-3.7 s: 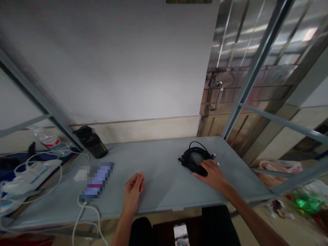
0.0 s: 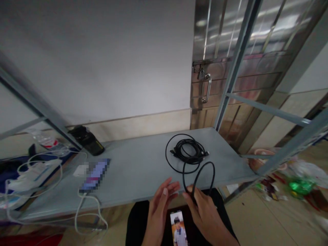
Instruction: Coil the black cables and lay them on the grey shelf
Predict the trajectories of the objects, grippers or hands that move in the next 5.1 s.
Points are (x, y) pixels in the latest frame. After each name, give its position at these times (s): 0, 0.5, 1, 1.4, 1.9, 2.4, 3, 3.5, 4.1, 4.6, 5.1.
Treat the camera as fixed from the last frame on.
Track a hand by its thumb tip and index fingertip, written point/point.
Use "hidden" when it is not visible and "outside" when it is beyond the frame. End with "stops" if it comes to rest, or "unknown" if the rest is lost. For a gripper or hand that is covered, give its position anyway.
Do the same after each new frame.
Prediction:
black cable: (195, 174) (204, 168) (204, 156) (208, 144) (193, 94) (188, 114) (155, 186) (193, 196) (178, 184) (159, 187) (160, 172)
left hand: (164, 190)/(171, 181) (178, 164)/(175, 156) (168, 163)/(172, 160) (169, 164)/(174, 166) (174, 167)/(176, 163) (171, 184)/(177, 165) (145, 182)/(154, 175) (93, 189)/(101, 182) (122, 187)/(135, 180) (155, 177)/(163, 173) (148, 164)/(155, 168)
right hand: (187, 200)/(183, 191) (187, 178)/(189, 168) (194, 166)/(195, 160) (204, 145)/(205, 145) outside/(243, 31) unknown

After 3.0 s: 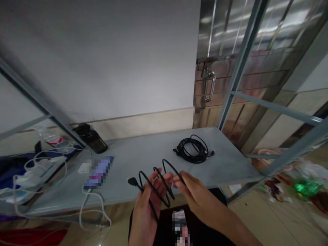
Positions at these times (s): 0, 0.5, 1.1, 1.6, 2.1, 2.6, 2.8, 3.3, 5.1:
black cable: (159, 183) (196, 193) (181, 178) (162, 183) (163, 169) (153, 166) (154, 165) (154, 164) (148, 161)
left hand: (149, 180)/(158, 173) (97, 185)/(104, 178) (126, 184)/(138, 177) (159, 174)/(167, 171) (152, 161)/(159, 166) (145, 165)/(140, 161) (150, 167)/(143, 158) (161, 175)/(157, 175) (138, 167)/(137, 166)

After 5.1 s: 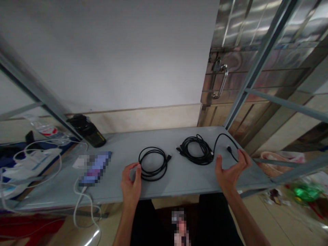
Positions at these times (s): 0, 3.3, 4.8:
black cable: (218, 140) (195, 191) (170, 191)
left hand: (139, 166)/(138, 165) (90, 212)/(98, 200) (151, 185)/(158, 188)

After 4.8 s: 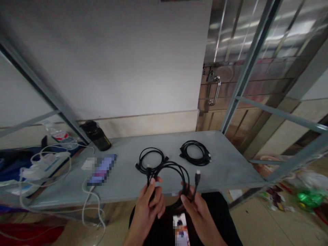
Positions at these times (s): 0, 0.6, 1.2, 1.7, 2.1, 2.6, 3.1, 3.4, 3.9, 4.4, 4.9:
black cable: (171, 184) (151, 159) (151, 158) hidden hidden hidden hidden hidden hidden hidden hidden
black cable: hidden hidden hidden hidden hidden (198, 146) (213, 139) (219, 140) (215, 154) (196, 183) (186, 187)
left hand: (154, 179)/(161, 182) (142, 158)/(137, 154) (159, 168)/(158, 162) (156, 164)/(154, 161) (155, 163)/(154, 158) (154, 163)/(153, 158) (157, 165)/(156, 160) (180, 188)/(177, 172) (188, 195)/(188, 183) (162, 196)/(164, 194) (154, 197)/(155, 188)

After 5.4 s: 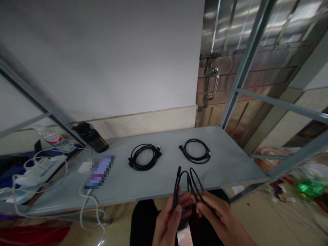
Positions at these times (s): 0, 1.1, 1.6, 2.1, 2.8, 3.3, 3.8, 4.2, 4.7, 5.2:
black cable: (189, 188) (179, 182) (195, 179) (183, 180) (175, 181) (154, 160) (146, 156) (146, 156) hidden hidden
left hand: (179, 206)/(180, 189) (144, 193)/(148, 179) (116, 190)/(121, 179) (149, 189)/(153, 178) (170, 183)/(172, 175) (144, 160)/(147, 157) (139, 163)/(136, 155) (151, 168)/(154, 160) (147, 168)/(152, 159) (151, 167)/(152, 160)

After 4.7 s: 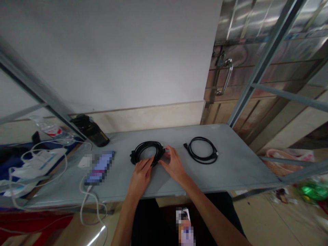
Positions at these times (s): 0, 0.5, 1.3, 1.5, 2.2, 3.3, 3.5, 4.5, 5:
black cable: (202, 150) (202, 150) (202, 150) (203, 151) (206, 152) (193, 174) (192, 174) (226, 181) (220, 185)
left hand: (149, 166)/(155, 157) (155, 165)/(155, 158) (151, 162)/(151, 157) (151, 162)/(150, 157) (154, 164)/(151, 157) (197, 179)/(198, 169) (196, 176)/(194, 168) (142, 173)/(136, 158) (139, 179)/(137, 166)
right hand: (160, 161)/(165, 146) (158, 160)/(160, 148) (190, 158)/(193, 147) (200, 163)/(204, 159) (202, 161)/(206, 162) (195, 182)/(187, 174) (198, 183)/(192, 185) unknown

